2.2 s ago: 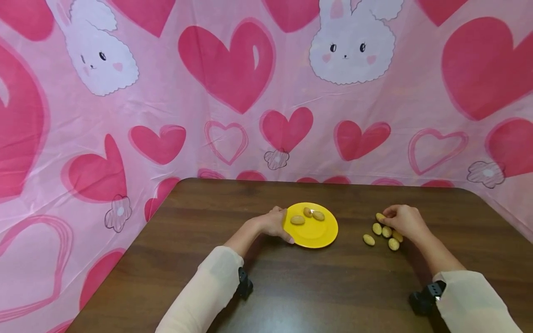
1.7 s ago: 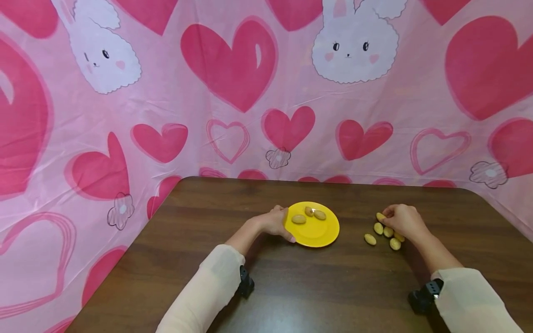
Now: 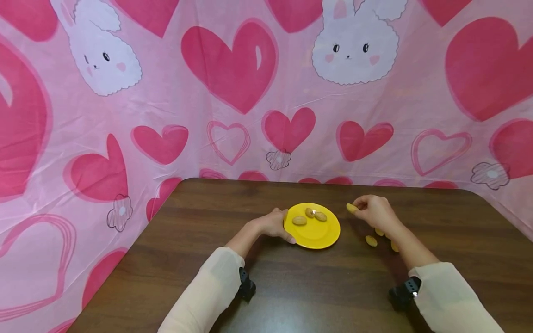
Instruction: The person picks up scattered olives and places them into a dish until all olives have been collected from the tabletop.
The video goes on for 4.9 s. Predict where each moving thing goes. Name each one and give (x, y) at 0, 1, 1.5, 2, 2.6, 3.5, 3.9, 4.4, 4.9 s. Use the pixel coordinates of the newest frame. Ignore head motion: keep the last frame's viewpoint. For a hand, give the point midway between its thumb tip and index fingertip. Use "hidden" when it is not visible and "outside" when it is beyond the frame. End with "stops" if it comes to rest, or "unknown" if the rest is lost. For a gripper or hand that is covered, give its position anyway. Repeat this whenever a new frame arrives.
yellow-green olive: (352, 208) (328, 211) (318, 218) (315, 222) stops
right hand: (356, 210) (331, 214) (320, 221) (315, 224) (313, 224) (313, 223) (319, 222) (334, 221) (355, 217)

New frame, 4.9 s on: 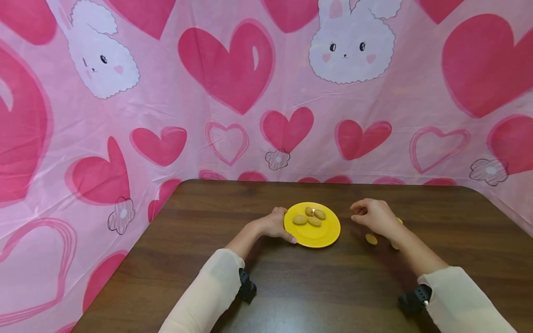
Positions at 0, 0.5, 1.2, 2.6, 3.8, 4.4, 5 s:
yellow-green olive: (400, 221) (398, 221) (396, 221) (396, 220) (382, 216) (364, 215) (344, 217)
right hand: (354, 215) (374, 219) (399, 221) (401, 224) (386, 220) (367, 219) (347, 219)

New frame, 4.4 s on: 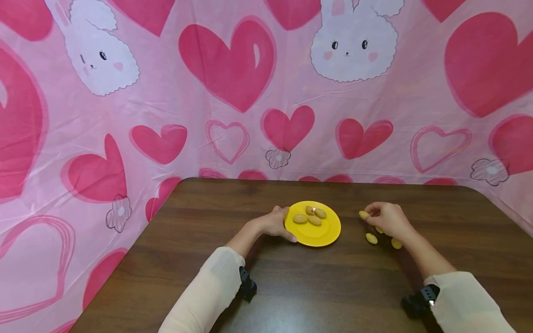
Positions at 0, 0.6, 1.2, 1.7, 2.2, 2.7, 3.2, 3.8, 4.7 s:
yellow-green olive: (365, 215) (345, 216) (333, 220) (326, 221) stops
right hand: (368, 218) (347, 219) (333, 222) (328, 223) (327, 224) (327, 224) (327, 224) (332, 222) (359, 222)

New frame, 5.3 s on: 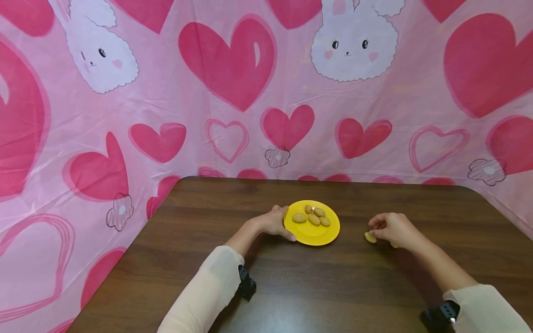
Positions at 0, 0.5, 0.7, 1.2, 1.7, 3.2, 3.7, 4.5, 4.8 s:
yellow-green olive: (370, 237) (370, 237) (369, 237) (368, 234) (364, 229) (329, 227) (312, 227) (301, 227) (301, 228)
right hand: (372, 233) (373, 241) (373, 241) (371, 237) (364, 232) (329, 229) (312, 230) (300, 231) (300, 230)

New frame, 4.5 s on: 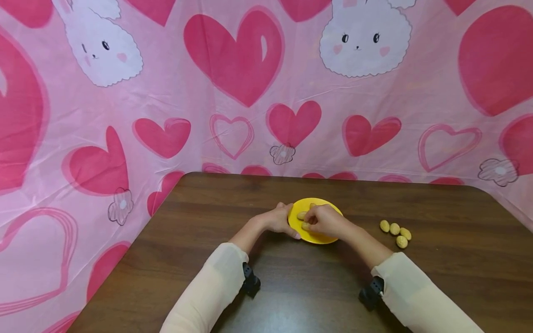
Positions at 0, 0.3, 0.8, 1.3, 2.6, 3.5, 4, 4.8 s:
right hand: (306, 229) (305, 229) (305, 229) (312, 228) (352, 230) (385, 230) (406, 233) (412, 237)

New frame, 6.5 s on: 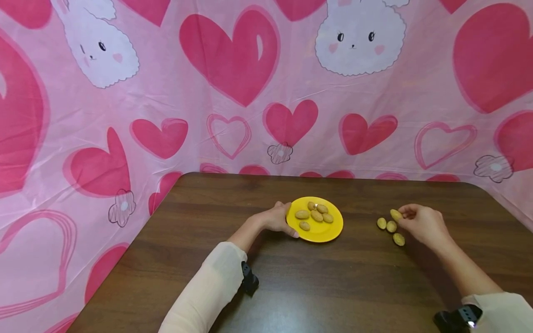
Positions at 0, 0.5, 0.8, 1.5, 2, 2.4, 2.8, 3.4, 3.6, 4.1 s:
yellow-green olive: (396, 216) (383, 211) (375, 210) (359, 210) (345, 214) (334, 218) (325, 222) (318, 228) stops
right hand: (401, 220) (389, 215) (381, 212) (364, 214) (349, 217) (338, 221) (328, 226) (320, 230) stops

